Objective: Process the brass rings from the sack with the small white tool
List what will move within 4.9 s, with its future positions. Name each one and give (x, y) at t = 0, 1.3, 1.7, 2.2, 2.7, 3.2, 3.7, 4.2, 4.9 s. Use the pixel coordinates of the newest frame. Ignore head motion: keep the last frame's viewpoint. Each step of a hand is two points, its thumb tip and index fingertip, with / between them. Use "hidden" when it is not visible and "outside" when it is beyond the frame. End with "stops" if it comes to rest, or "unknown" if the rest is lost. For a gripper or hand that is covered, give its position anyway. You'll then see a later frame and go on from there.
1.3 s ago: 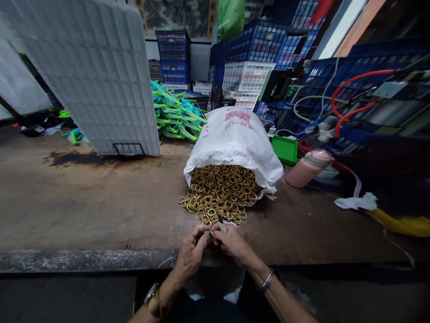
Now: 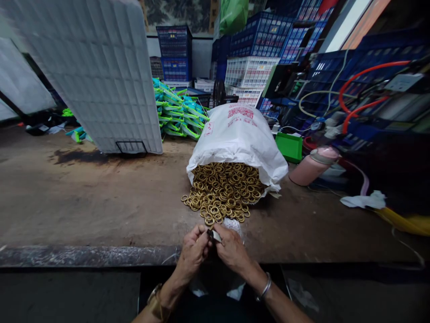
small white tool: (216, 236) (231, 216) (222, 225) (221, 229) (223, 235) (217, 240) (221, 225) (221, 239) (223, 239)
brass ring: hidden (223, 213) (210, 234) (210, 232) (213, 236) (210, 241) hidden hidden hidden
brass ring: hidden hidden hidden hidden hidden hidden (216, 222) (204, 246) (210, 244)
left hand: (210, 230)/(207, 237) (208, 227)/(207, 232) (210, 233)/(215, 230) (213, 235)/(213, 242) (210, 233)/(210, 243) (212, 239)/(209, 248) (205, 240)/(206, 244) (206, 236)/(205, 240) (212, 244)/(211, 255)
right hand: (220, 239)/(213, 239) (221, 218)/(222, 220) (211, 234)/(212, 232) (212, 227)/(216, 234) (217, 233)/(215, 239) (223, 244)/(214, 238) (222, 226)/(221, 223) (219, 239)/(215, 237) (212, 237)/(215, 248)

